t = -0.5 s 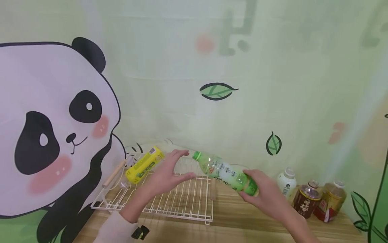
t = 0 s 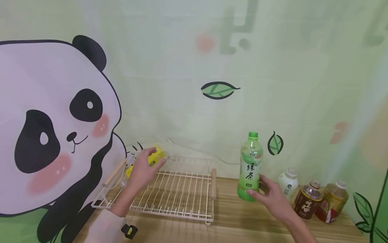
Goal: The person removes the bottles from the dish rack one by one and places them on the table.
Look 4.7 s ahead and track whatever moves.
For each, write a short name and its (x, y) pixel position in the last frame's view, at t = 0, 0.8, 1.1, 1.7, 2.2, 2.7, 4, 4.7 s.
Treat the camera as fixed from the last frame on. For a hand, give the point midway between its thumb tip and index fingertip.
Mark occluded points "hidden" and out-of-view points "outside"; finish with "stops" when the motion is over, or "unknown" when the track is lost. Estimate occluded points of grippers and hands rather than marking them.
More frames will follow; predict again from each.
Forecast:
green tea bottle with green cap: (250, 167) (252, 190) (254, 192) (258, 193) (261, 192) stops
yellow bottle with white cap: (143, 165) (144, 164) (144, 164) (144, 164) (144, 165) (145, 163) (203, 180) (212, 190)
left hand: (161, 151) (144, 161) (145, 163) (143, 164) (142, 166) (143, 165) (194, 177) (206, 184)
right hand: (243, 176) (245, 193) (245, 194) (250, 196) (252, 195) (253, 199) (227, 179) (219, 186)

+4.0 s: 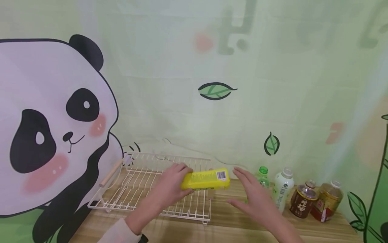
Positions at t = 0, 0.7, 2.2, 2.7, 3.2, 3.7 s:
yellow bottle with white cap: (201, 180) (209, 189) (222, 180) (225, 186) (225, 190) (225, 190)
left hand: (191, 177) (203, 184) (187, 177) (191, 204) (192, 211) (192, 213)
right hand: (224, 179) (216, 186) (223, 181) (220, 184) (220, 188) (220, 189)

